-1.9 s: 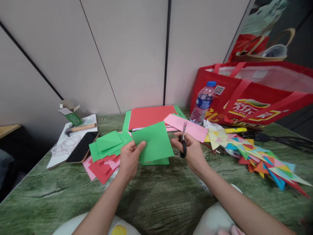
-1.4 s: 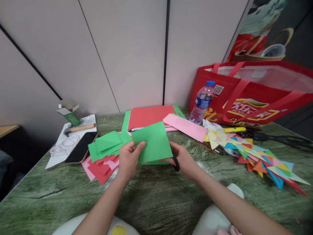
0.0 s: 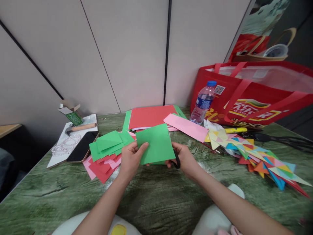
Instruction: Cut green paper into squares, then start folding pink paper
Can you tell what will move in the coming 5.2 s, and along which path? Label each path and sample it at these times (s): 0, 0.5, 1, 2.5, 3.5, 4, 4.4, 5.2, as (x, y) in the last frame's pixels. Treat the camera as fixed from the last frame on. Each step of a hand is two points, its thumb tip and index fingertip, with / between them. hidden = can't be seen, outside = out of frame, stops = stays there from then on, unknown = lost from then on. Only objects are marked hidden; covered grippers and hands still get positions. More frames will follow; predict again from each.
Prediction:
black-handled scissors: (177, 159) (177, 161) (178, 157) (178, 156) (182, 141) (179, 148) (176, 152) (164, 167)
green paper square: (155, 144) (157, 147) (158, 147) (159, 148) (158, 154) (149, 143) (140, 138) (137, 138)
left hand: (149, 144)/(149, 145) (151, 146)/(149, 151) (151, 147)/(149, 151) (152, 147)/(150, 153) (150, 145)/(151, 148) (166, 158)/(163, 153) (151, 144)/(153, 154) (149, 152)/(150, 153)
right hand: (162, 157)/(166, 154) (162, 154)/(161, 149) (164, 154)/(164, 151) (164, 155)/(161, 148) (170, 143)/(174, 138) (167, 148)/(171, 142) (161, 154)/(166, 148) (152, 175)/(154, 167)

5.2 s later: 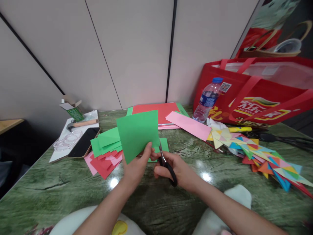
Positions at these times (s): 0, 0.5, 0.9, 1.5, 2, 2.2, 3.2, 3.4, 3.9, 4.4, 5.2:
black-handled scissors: (166, 164) (165, 164) (166, 164) (165, 163) (165, 162) (165, 160) (175, 150) (183, 145) stops
green paper square: (139, 135) (137, 135) (137, 135) (136, 135) (136, 135) (137, 135) (114, 135) (111, 140) stops
creased green paper sheet: (162, 145) (162, 145) (162, 145) (162, 145) (162, 145) (162, 145) (162, 145) (162, 145) (162, 145) (159, 151) (158, 135)
left hand: (151, 149)/(151, 150) (152, 154)/(150, 147) (149, 151)/(149, 148) (149, 152)/(151, 150) (150, 147)/(153, 155) (152, 146)/(154, 157) (127, 134)/(129, 135) (127, 134)/(128, 134) (156, 166)/(158, 144) (154, 163)/(157, 145) (142, 139)/(144, 136)
right hand: (154, 172)/(156, 164) (154, 172)/(154, 162) (154, 171)/(154, 163) (154, 169)/(155, 164) (154, 167)/(157, 167) (154, 166)/(157, 164) (166, 146)/(166, 147) (179, 137)/(176, 141) (179, 139)/(180, 141) stops

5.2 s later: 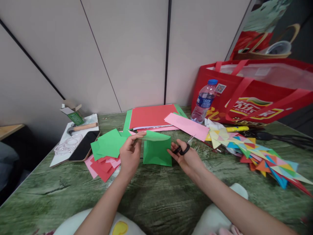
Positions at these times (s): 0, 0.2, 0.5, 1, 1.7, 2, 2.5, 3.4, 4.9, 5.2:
black-handled scissors: (184, 148) (182, 147) (180, 148) (182, 145) (158, 174) (160, 170) (163, 168) stops
creased green paper sheet: (154, 136) (150, 142) (148, 140) (148, 139) (136, 134) (141, 137) (140, 138) (140, 141) stops
left hand: (142, 141)/(143, 138) (140, 139)/(137, 141) (136, 137)/(136, 133) (156, 148)/(156, 139) (140, 137)/(140, 136) (146, 140)/(144, 139) unknown
right hand: (177, 140)/(179, 143) (173, 141)/(175, 143) (169, 146)/(174, 142) (169, 146)/(177, 137) (151, 190)/(148, 178) (151, 184)/(150, 172) (152, 174)/(151, 166) (152, 175)/(152, 167) (152, 173)/(154, 168) (151, 173)/(154, 168)

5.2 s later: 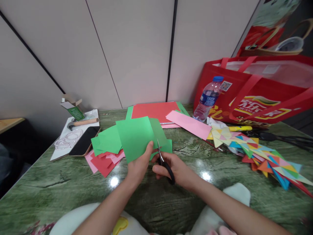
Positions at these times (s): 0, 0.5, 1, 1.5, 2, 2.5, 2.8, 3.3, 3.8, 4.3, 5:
creased green paper sheet: (141, 137) (141, 137) (141, 138) (141, 138) (141, 137) (146, 137) (147, 137) (147, 137) (147, 137) (147, 137) (150, 138)
right hand: (152, 169)/(155, 164) (152, 171)/(154, 162) (152, 169)/(155, 163) (153, 167)/(155, 165) (153, 166)/(156, 167) (152, 165)/(154, 161) (153, 164)/(153, 159) (153, 164)/(153, 160) (152, 165)/(155, 161) (153, 165)/(155, 163) (153, 164)/(160, 161)

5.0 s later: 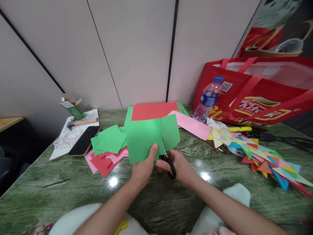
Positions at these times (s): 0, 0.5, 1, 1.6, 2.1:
creased green paper sheet: (151, 138) (151, 138) (151, 138) (149, 138) (130, 129)
left hand: (154, 145)/(148, 140) (153, 145)/(147, 140) (154, 145)/(146, 139) (154, 145)/(148, 140) (137, 134)/(136, 145)
right hand: (153, 164)/(160, 161) (154, 164)/(160, 161) (155, 163)/(160, 162) (156, 159)/(163, 167) (159, 157)/(162, 153)

